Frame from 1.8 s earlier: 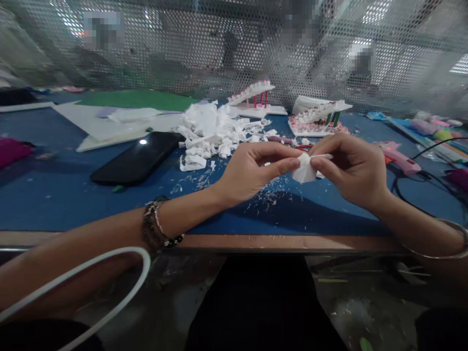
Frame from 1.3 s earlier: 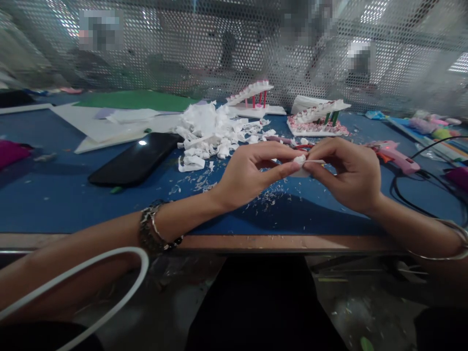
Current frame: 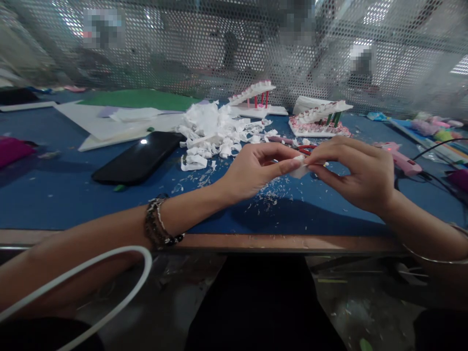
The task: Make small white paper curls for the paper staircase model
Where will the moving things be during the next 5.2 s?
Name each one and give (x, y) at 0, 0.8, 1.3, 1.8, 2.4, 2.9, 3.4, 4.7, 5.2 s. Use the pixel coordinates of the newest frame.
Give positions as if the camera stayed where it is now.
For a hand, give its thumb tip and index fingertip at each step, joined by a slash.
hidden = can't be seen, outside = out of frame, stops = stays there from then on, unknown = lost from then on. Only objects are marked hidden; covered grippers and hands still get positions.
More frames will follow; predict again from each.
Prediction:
white paper piece: (301, 166) (304, 171) (304, 166) (305, 165) (305, 166) (306, 166) (302, 164) (280, 139) (278, 130)
pink hot glue gun: (399, 158) (399, 158) (399, 158) (399, 158) (399, 158) (399, 158) (399, 158) hidden (370, 87)
left hand: (303, 163)/(303, 161) (309, 167)/(307, 164) (309, 174)/(318, 164) (303, 162)/(312, 156) (299, 164)/(309, 162) (305, 176)/(316, 163) (304, 171)/(310, 163) (276, 153)/(283, 147) (274, 142)/(281, 132)
right hand: (312, 168)/(305, 166) (307, 168)/(312, 169) (306, 168)/(314, 170) (311, 167)/(314, 163) (307, 174)/(312, 171) stops

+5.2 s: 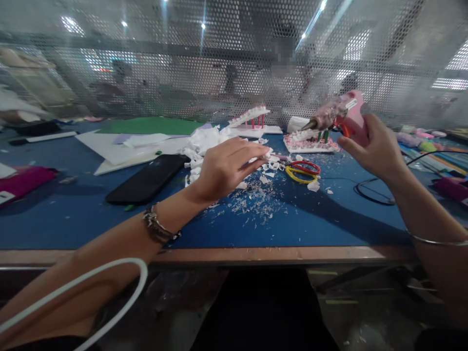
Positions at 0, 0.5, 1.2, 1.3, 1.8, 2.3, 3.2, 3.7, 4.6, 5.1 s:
white paper piece: (268, 153) (269, 155) (269, 155) (269, 155) (263, 151) (277, 165) (285, 174) (288, 176) (292, 181) (291, 187)
pink hot glue gun: (344, 115) (323, 126) (323, 125) (323, 125) (343, 121) (372, 161) (375, 165) stops
left hand: (266, 163)/(271, 155) (268, 166)/(273, 157) (267, 164)/(270, 156) (267, 163)/(270, 155) (264, 160)/(267, 152) (273, 173)/(279, 164) (287, 176)/(285, 171) (287, 180)/(290, 171) (293, 183)/(287, 175) (292, 182)/(294, 180)
right hand: (333, 142)/(359, 135) (318, 154)/(331, 135) (323, 150)/(331, 129) (323, 150)/(332, 129) (340, 141)/(356, 136) (364, 156)/(379, 156) (303, 180)/(300, 180) (304, 176)/(302, 179) (304, 174)/(304, 180) (302, 183)/(302, 185)

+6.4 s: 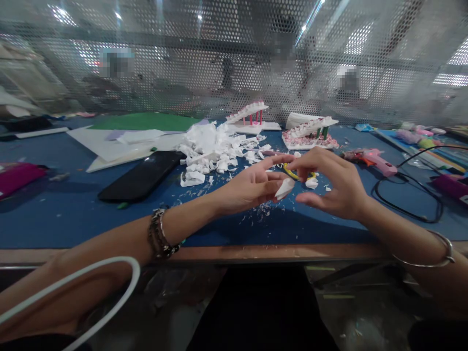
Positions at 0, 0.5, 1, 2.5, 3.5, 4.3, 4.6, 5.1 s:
white paper piece: (285, 188) (286, 195) (288, 184) (287, 187) (271, 161) (263, 151) (271, 158) (271, 160)
scissors with red and yellow handles: (291, 170) (291, 170) (291, 170) (291, 170) (298, 163) (300, 174) (296, 177) (297, 178)
left hand: (289, 182)/(296, 158) (290, 189)/(298, 166) (290, 184)/(297, 185) (290, 193)/(286, 204) (274, 168)/(267, 183) (266, 156)/(262, 170) (273, 164)/(269, 179) (273, 167)/(265, 183)
right hand: (292, 199)/(289, 172) (290, 202)/(281, 191) (295, 188)/(283, 180) (312, 153)/(304, 157) (308, 165)/(308, 160) (285, 188)/(296, 179) (282, 196)/(295, 183) (285, 197)/(307, 184)

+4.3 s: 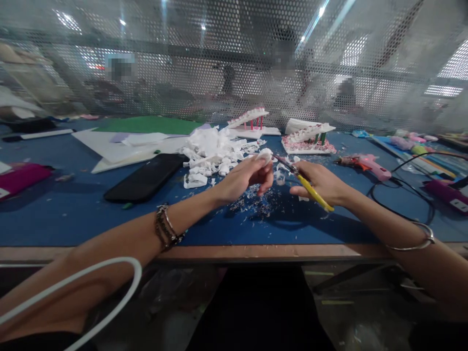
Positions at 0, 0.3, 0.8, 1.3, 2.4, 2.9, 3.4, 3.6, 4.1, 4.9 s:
white paper piece: (265, 155) (272, 162) (272, 164) (276, 175) (279, 199) stops
scissors with red and yellow handles: (300, 177) (296, 180) (297, 181) (296, 184) (295, 186) (306, 171) (304, 173) (303, 173) (302, 179) (309, 183)
small white paper curl: hidden hidden hidden hidden hidden hidden hidden hidden (236, 163) (292, 166)
left hand: (268, 160)/(264, 173) (275, 167)/(271, 181) (274, 171)/(267, 185) (278, 181)/(269, 191) (276, 181)/(264, 194) (264, 149)/(260, 165) (247, 168)/(245, 171) (233, 175)/(237, 175) (244, 170)/(242, 171) (294, 167)/(290, 178)
right hand: (286, 190)/(295, 182) (283, 198)/(295, 186) (285, 199)/(306, 187) (286, 199)/(296, 175) (287, 193)/(306, 189) (299, 171)/(317, 176) (299, 173)/(317, 177) (297, 175)/(316, 178) (297, 181)/(314, 182) (292, 180)/(287, 161)

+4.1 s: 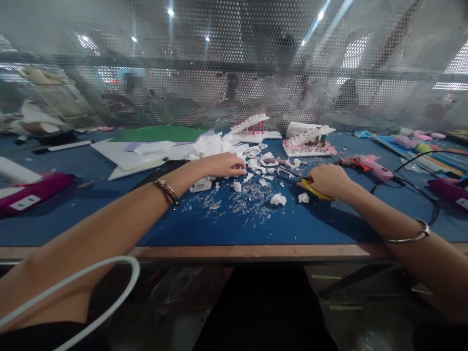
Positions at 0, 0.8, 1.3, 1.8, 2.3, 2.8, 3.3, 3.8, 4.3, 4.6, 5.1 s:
small white paper curl: (238, 167) (289, 169) (290, 174) (288, 177) (289, 175) (291, 179) stops
left hand: (245, 173)/(244, 174) (292, 170)/(289, 181) (289, 173)/(292, 183) (286, 172)/(291, 183) (286, 174)/(291, 181) (287, 177)/(293, 182) (288, 178)/(294, 188) (288, 177)/(289, 188) (287, 173)/(291, 182) (289, 179)/(297, 179) (288, 178)/(294, 184)
right hand: (297, 183)/(315, 183) (290, 182)/(285, 164) (289, 179)/(284, 175) (288, 185)/(283, 174) (293, 180)/(281, 175) (290, 183)/(283, 177) (288, 186)/(286, 183) (286, 193)/(284, 179) (289, 184)/(285, 177) (290, 182)/(290, 177) (290, 184)/(287, 179)

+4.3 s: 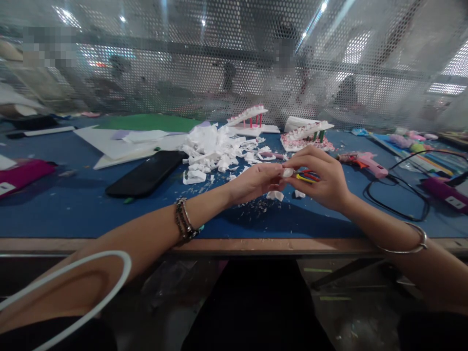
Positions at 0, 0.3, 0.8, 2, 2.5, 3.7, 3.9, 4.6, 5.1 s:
small white paper curl: (287, 173) (290, 172) (287, 174) (266, 161) (266, 165) (267, 185) (267, 185) (268, 184) (272, 185)
pink marker pen: (271, 155) (271, 155) (271, 155) (271, 155) (271, 155) (271, 155) (271, 155) (263, 154) (267, 134)
left hand: (285, 166)/(289, 176) (287, 172)/(295, 173) (286, 171)/(292, 178) (267, 152)/(274, 158) (268, 157)/(268, 165) unknown
right hand: (287, 178)/(283, 171) (287, 176)/(288, 170) (287, 177)/(285, 173) (301, 155)/(312, 161) (298, 161)/(301, 162) (292, 170)/(294, 178) (291, 171)/(292, 177) (268, 159)/(268, 153) (274, 143)/(275, 138)

